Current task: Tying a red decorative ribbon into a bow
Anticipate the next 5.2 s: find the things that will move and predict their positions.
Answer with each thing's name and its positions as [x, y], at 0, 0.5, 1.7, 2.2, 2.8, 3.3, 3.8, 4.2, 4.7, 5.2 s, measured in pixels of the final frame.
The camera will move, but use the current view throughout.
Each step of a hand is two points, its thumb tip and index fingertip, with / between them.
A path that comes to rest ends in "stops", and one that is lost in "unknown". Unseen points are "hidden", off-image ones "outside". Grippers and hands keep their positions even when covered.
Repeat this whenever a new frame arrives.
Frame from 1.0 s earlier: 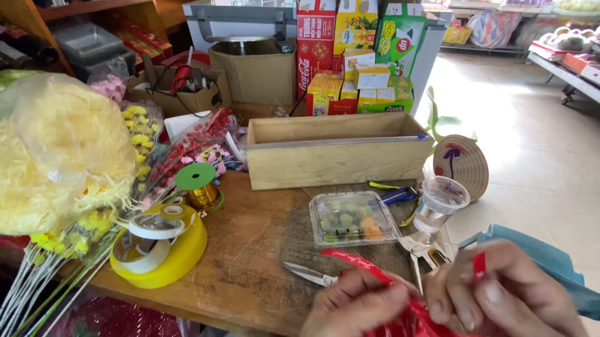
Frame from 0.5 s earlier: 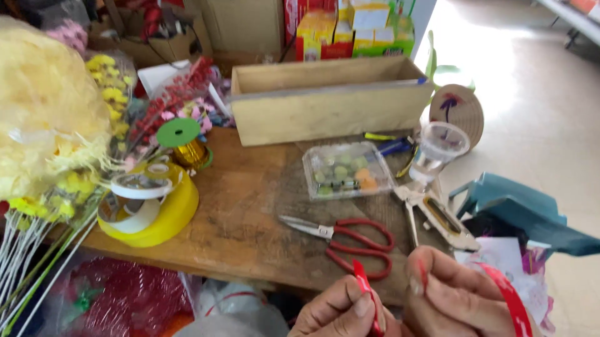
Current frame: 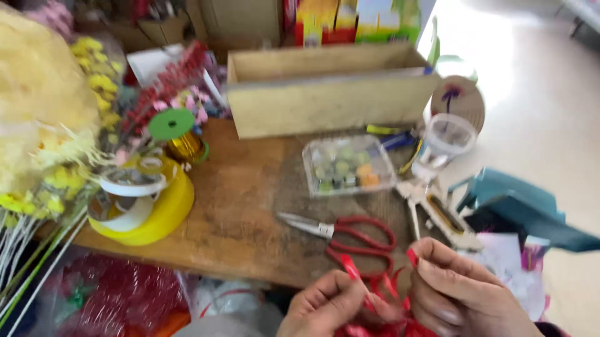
red ribbon bow: [386, 314] [370, 199] [339, 195] [355, 213] [347, 199] [362, 207] [372, 192] [370, 193] [371, 206] [353, 224]
left hand: [362, 289]/[369, 303] [293, 147]/[336, 168] [339, 184]/[340, 173] [356, 216]/[352, 196] [345, 192]/[335, 183] [353, 207]/[355, 207] [329, 186]/[324, 184] [341, 185]/[338, 183] [343, 203]/[349, 194] [362, 230]/[365, 199]
right hand: [423, 270]/[409, 262] [384, 206]/[378, 196] [392, 186]/[374, 175] [389, 189]/[372, 171] [360, 218]/[365, 212] [391, 193]/[388, 192] [392, 197]/[387, 175] [389, 197]/[385, 181] [390, 199]/[385, 180] [402, 190]/[393, 171]

